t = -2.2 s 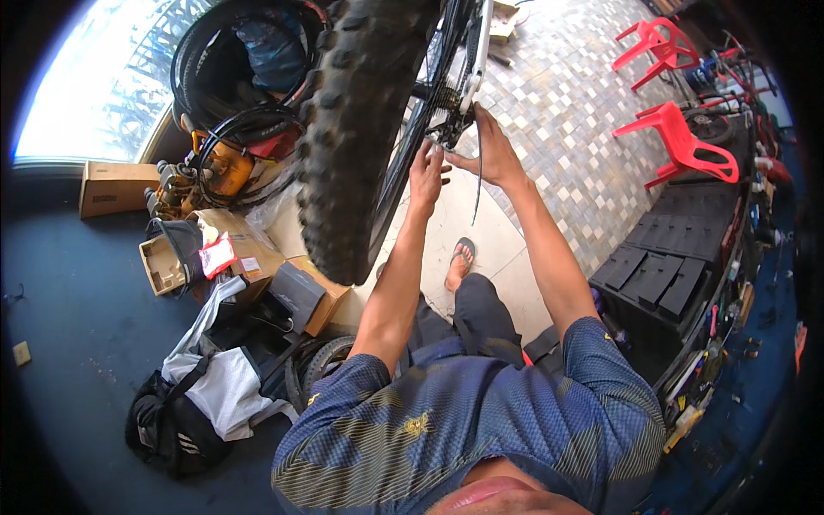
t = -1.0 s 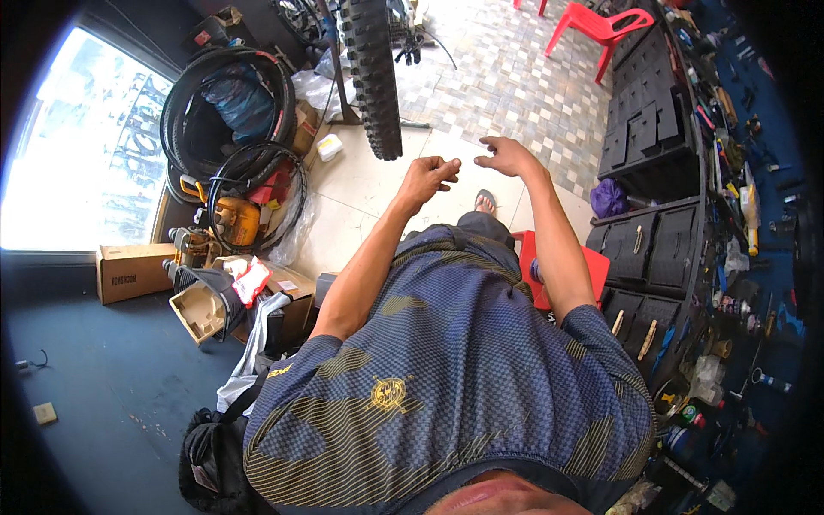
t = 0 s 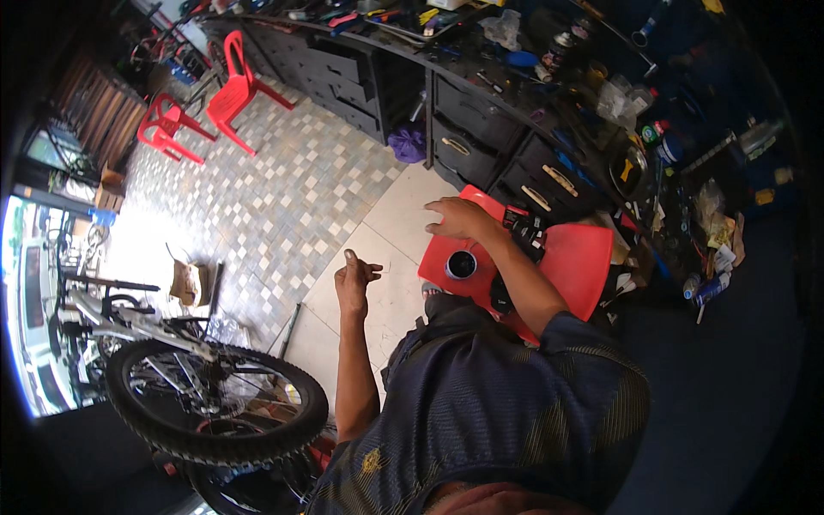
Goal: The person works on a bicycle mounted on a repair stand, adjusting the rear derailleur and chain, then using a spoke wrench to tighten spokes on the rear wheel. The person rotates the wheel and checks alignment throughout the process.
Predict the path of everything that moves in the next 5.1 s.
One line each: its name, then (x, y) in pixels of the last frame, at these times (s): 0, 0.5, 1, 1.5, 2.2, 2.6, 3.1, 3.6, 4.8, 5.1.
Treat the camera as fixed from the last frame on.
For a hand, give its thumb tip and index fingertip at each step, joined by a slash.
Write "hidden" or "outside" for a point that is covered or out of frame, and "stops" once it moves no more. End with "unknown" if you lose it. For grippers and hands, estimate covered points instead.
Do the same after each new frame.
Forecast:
blue and black screwdriver: hidden hidden hidden hidden (307, 362) (246, 374) (250, 371) (247, 372) stops
bicycle rear wheel with knobby tire: (216, 400) (216, 400) (216, 400) (216, 400) (216, 400) (216, 400) (216, 400) (216, 400) (237, 413) (237, 412)
left hand: (350, 251)/(366, 277) (384, 209)/(388, 228) (311, 272)/(313, 285) (343, 335)/(356, 340) (369, 404)/(381, 400) (351, 453)/(360, 449) (342, 457)/(351, 453) (284, 457)/(288, 447) (265, 436)/(255, 429) (269, 434)/(258, 428)
right hand: (430, 231)/(428, 207) (494, 107)/(496, 98) (528, 84)/(530, 75) (474, 66)/(477, 50) (313, 367)/(302, 352) (253, 381)/(246, 367) (254, 378)/(249, 363) (252, 379)/(246, 364) stops

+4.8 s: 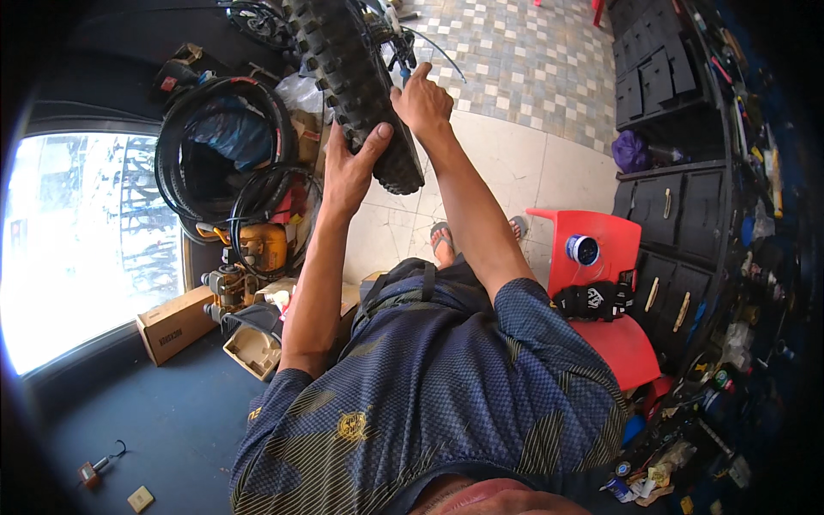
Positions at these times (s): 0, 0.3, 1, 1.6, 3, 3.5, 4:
left hand: (387, 127)/(371, 111) (392, 132)/(373, 114) (394, 136)/(375, 120) (398, 139)/(379, 122) (399, 144)/(382, 129) stops

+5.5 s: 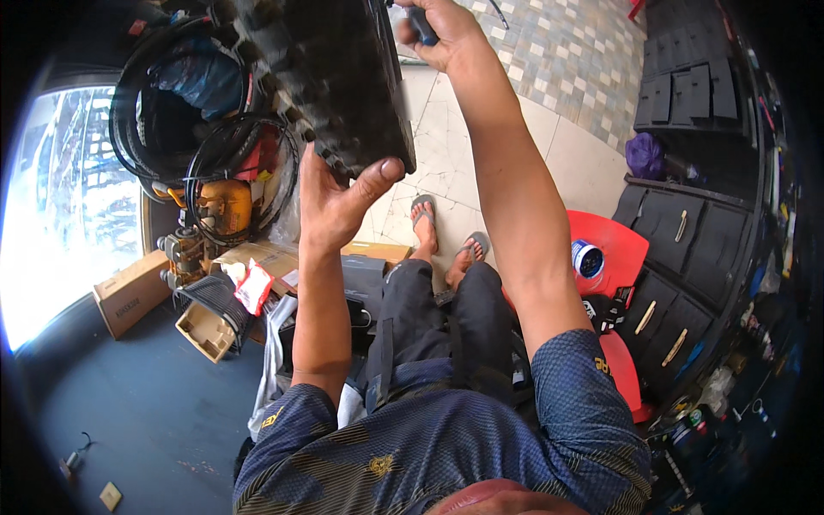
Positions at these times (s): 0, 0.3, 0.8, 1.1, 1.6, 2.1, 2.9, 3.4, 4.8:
blue and black screwdriver: (420, 22) (411, 36) (402, 31) (403, 20) (487, 162) (563, 204) (422, 76) (519, 76) (497, 23)
bicycle rear wheel with knobby tire: (332, 71) (335, 81) (336, 78) (337, 78) (335, 30) stops
left hand: (397, 158)/(377, 129) (390, 154)/(369, 123) (391, 149)/(367, 118) (393, 153)/(369, 123) (358, 203)/(344, 185) (558, 185)/(560, 177) (421, 56)/(443, 73) (470, 70)/(495, 75) (427, 17)/(432, 24)
right hand: (397, 1)/(399, 7) (395, 5)/(396, 8) outside outside (479, 166)/(477, 144) (550, 214)/(563, 187) outside outside outside

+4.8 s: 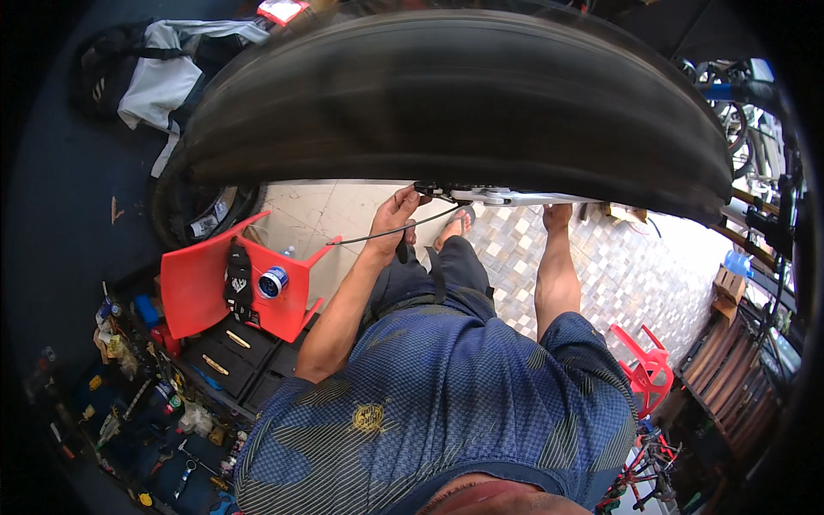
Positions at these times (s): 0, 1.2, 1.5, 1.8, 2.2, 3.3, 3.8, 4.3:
blue and black screwdriver: (402, 245) (414, 239) (414, 235) (414, 237) (410, 242) (405, 234) (380, 259) (388, 269)
bicycle rear wheel with knobby tire: (444, 116) (485, 136) (499, 129) (481, 122) (431, 105) (550, 141) (440, 98) (446, 103)
black bicycle crank arm: hidden hidden (635, 208) (630, 205) (628, 203) (620, 199) (585, 185) (566, 185)
left hand: (413, 194)/(422, 195) (421, 193)/(426, 196) (418, 189)/(423, 192) (418, 193)/(421, 192) (417, 196)/(419, 200) (408, 190)/(408, 191) (379, 213)/(384, 210) (387, 227)/(392, 225)
right hand: (543, 194)/(558, 180) (643, 216)/(637, 208) (658, 211)/(653, 214) (653, 206)/(650, 212) (598, 185)/(592, 186) (648, 212)/(636, 215) (596, 188)/(596, 185) (532, 191)/(532, 186)

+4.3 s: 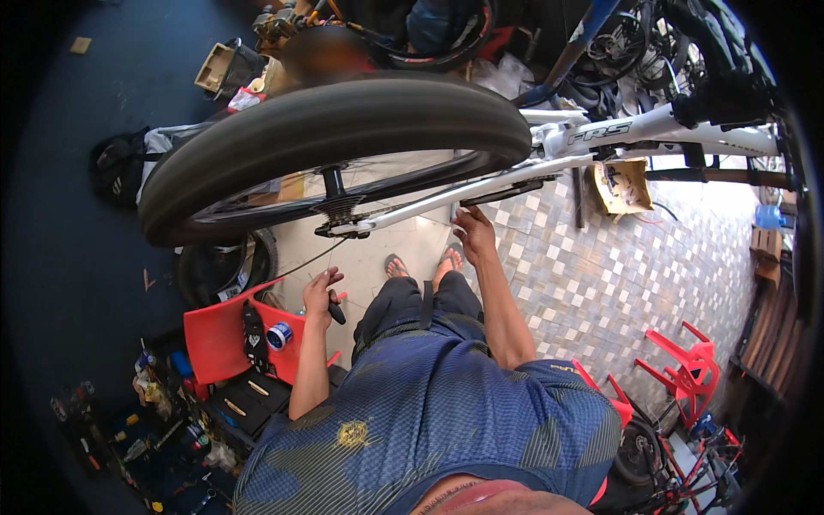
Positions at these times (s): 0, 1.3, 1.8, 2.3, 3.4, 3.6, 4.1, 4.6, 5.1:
black bicycle crank arm: (500, 194) (505, 197) (564, 186) (517, 192) (534, 193) (519, 193) (560, 187) (528, 189) (530, 193)
left hand: (326, 271)/(335, 269) (335, 277)/(344, 277) (335, 266)/(344, 266) (325, 265)/(334, 267) (328, 267)/(338, 270) (334, 266)/(344, 269) (342, 258)/(351, 260) (333, 270)/(342, 273) (347, 264)/(356, 266)
right hand: (460, 211)/(463, 206) (467, 210)/(467, 206) (607, 183)/(601, 191) (493, 206)/(496, 198) (515, 205)/(527, 194) (483, 218)/(488, 203) (585, 208)/(593, 184) (506, 203)/(519, 192) (536, 228)/(534, 205)

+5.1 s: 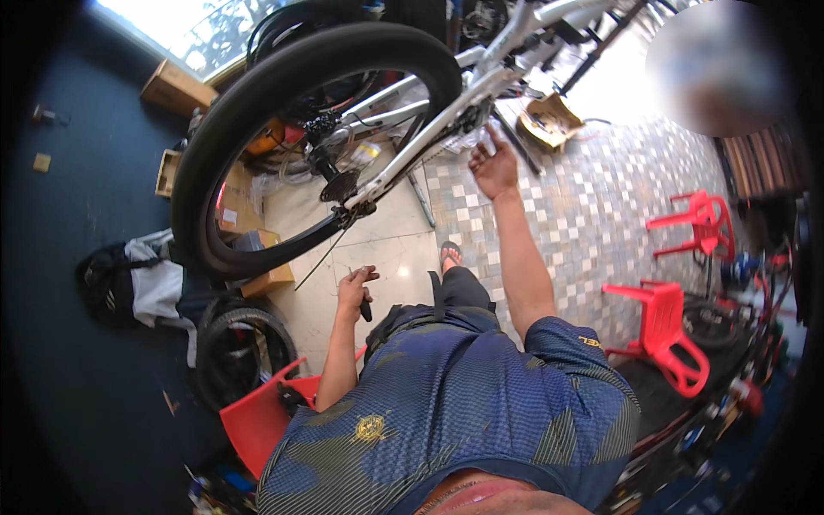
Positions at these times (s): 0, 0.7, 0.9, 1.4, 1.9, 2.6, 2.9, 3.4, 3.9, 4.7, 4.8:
blue and black screwdriver: (364, 306) (472, 386) (499, 430) outside outside hidden hidden hidden hidden hidden hidden
left hand: (365, 268)/(374, 269) (503, 362)/(506, 374) (528, 419)/(526, 424) (486, 489)/(489, 483) (493, 504)/(493, 498) (597, 425)/(590, 422) (647, 390)/(636, 388) (640, 437)/(634, 432) (700, 367)/(695, 366) (712, 342)/(705, 342) (711, 345)/(704, 345)
right hand: (496, 139)/(484, 127) (478, 393)/(468, 381) (490, 436)/(490, 422) outside outside (587, 514)/(588, 514) (591, 483)/(590, 483) (624, 471)/(626, 469) (690, 424)/(692, 421) (737, 416)/(737, 417) (736, 410)/(735, 411)

